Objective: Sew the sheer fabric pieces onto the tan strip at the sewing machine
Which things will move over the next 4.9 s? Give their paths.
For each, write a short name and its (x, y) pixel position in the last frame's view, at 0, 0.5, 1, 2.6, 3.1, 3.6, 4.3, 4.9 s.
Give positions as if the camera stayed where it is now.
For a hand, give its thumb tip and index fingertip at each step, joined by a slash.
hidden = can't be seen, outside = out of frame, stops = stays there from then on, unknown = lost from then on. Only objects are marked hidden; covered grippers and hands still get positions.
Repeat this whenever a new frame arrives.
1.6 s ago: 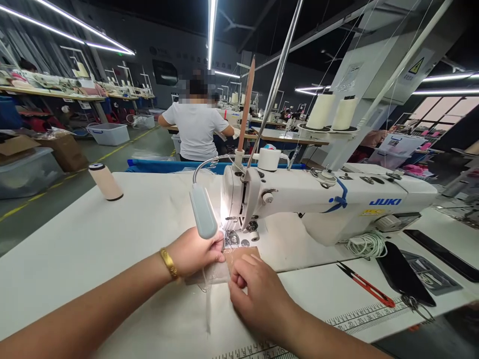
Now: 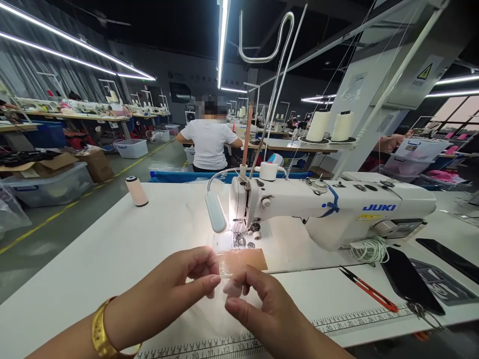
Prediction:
sheer white fabric piece: (222, 291) (231, 281) (231, 272) (230, 265) (230, 263) (227, 261) (232, 256) (232, 255)
left hand: (224, 277)/(213, 288) (233, 274)/(214, 289) (233, 261)/(219, 276) (233, 256)/(225, 252) unknown
right hand: (226, 304)/(230, 300) (234, 272)/(242, 284) (236, 266)/(242, 270) (248, 261)/(243, 265) (250, 265)/(236, 264) (251, 265)/(237, 269) (247, 265)/(235, 265) (246, 265)/(235, 266)

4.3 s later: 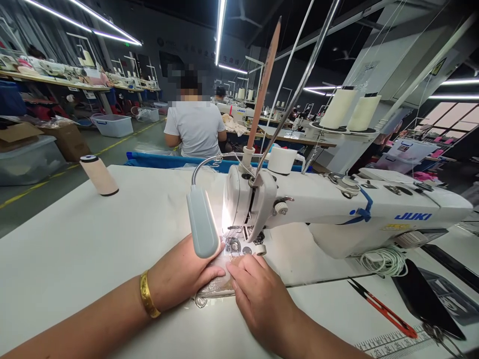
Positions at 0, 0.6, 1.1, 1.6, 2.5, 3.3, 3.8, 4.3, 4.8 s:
sheer white fabric piece: (223, 267) (223, 266) (224, 266) (225, 265) (225, 254) hidden hidden hidden hidden
sheer white fabric piece: hidden hidden hidden hidden hidden hidden (295, 249) (284, 262) (226, 284)
left hand: (226, 267)/(226, 252) (226, 268)/(225, 255) (219, 265)/(222, 283) (219, 266)/(224, 280) (220, 250)/(223, 261) unknown
right hand: (242, 281)/(226, 280) (240, 281)/(226, 281) (239, 279)/(225, 276) (243, 274)/(227, 270) (246, 265)/(232, 253) (261, 285)/(252, 279) (303, 249)/(300, 255) (294, 270)/(286, 274) (260, 310)/(247, 304)

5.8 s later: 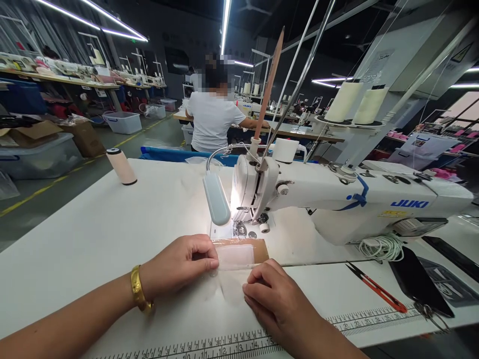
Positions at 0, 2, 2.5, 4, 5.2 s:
sheer white fabric piece: (232, 271) (230, 256) (227, 258) (226, 253) (230, 249)
left hand: (221, 261)/(209, 272) (230, 247)/(215, 252) (231, 246)/(218, 253) (226, 226)/(221, 237) (227, 241)/(228, 237)
right hand: (253, 292)/(245, 302) (238, 251)/(245, 263) (238, 249)/(240, 266) (252, 261)/(236, 263) (252, 258)/(238, 260)

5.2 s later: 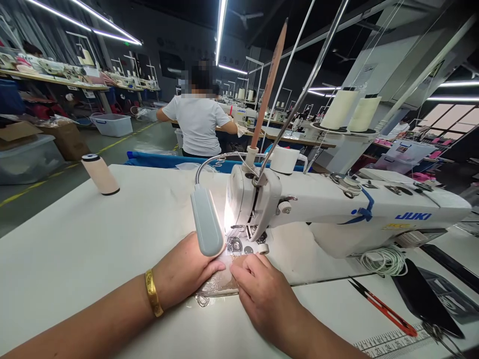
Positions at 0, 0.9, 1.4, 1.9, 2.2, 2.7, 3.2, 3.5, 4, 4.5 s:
sheer white fabric piece: (224, 269) (224, 269) (227, 266) (228, 264) (227, 262) (228, 262) (227, 259) (227, 258) (229, 253) (218, 246)
right hand: (250, 280)/(233, 283) (248, 279)/(233, 283) (244, 272)/(233, 278) (248, 273)/(232, 272) (246, 277)/(231, 280) (249, 273)/(233, 272) (248, 278)/(229, 278) (247, 276)/(228, 273) (249, 265)/(235, 256) (251, 266)/(241, 254)

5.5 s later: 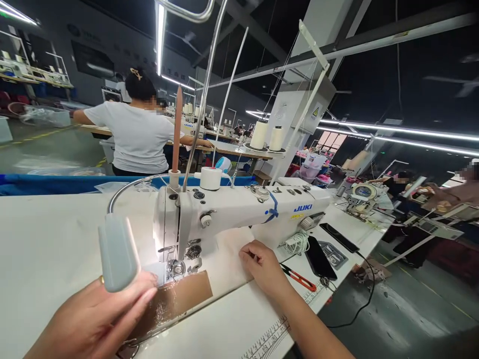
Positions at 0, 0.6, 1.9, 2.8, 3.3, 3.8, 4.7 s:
sheer white fabric piece: (237, 251) (179, 305) (149, 336) (146, 348) (150, 334) (151, 331) outside
left hand: (137, 299)/(152, 292) (164, 310)/(156, 310) (128, 354)/outside (148, 323)/(124, 347) (151, 321)/(137, 329) (155, 308)/(140, 329) (125, 341)/outside
right hand: (245, 252)/(241, 261) (218, 292)/(209, 300) (181, 353)/(160, 335) (148, 338)/(162, 329) (153, 325)/(169, 320) (152, 321)/(168, 312) outside

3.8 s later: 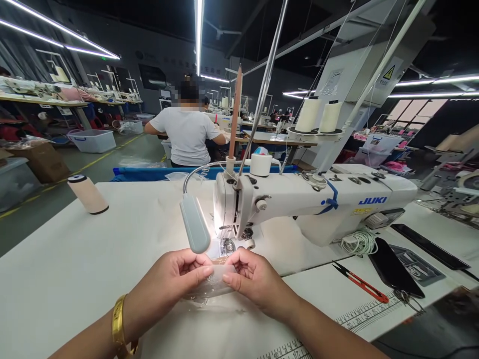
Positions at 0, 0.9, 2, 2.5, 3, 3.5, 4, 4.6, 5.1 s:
sheer white fabric piece: (217, 285) (210, 315) (220, 274) (219, 269) (220, 269) (220, 266) (221, 264) (221, 261) (222, 260)
left hand: (219, 269)/(208, 281) (205, 287)/(183, 306) (221, 266)/(218, 262) (221, 263)/(219, 256) (222, 262)/(221, 260) (215, 268)/(217, 283) (213, 267)/(215, 283) (213, 261)/(216, 274) (212, 262)/(218, 273)
right hand: (218, 278)/(227, 275) (218, 335)/(226, 344) (237, 277)/(227, 288) (236, 279)/(230, 290) (235, 281)/(228, 288) (233, 279)/(224, 282) (235, 272)/(223, 274) (237, 268)/(224, 272) (235, 274)/(222, 273)

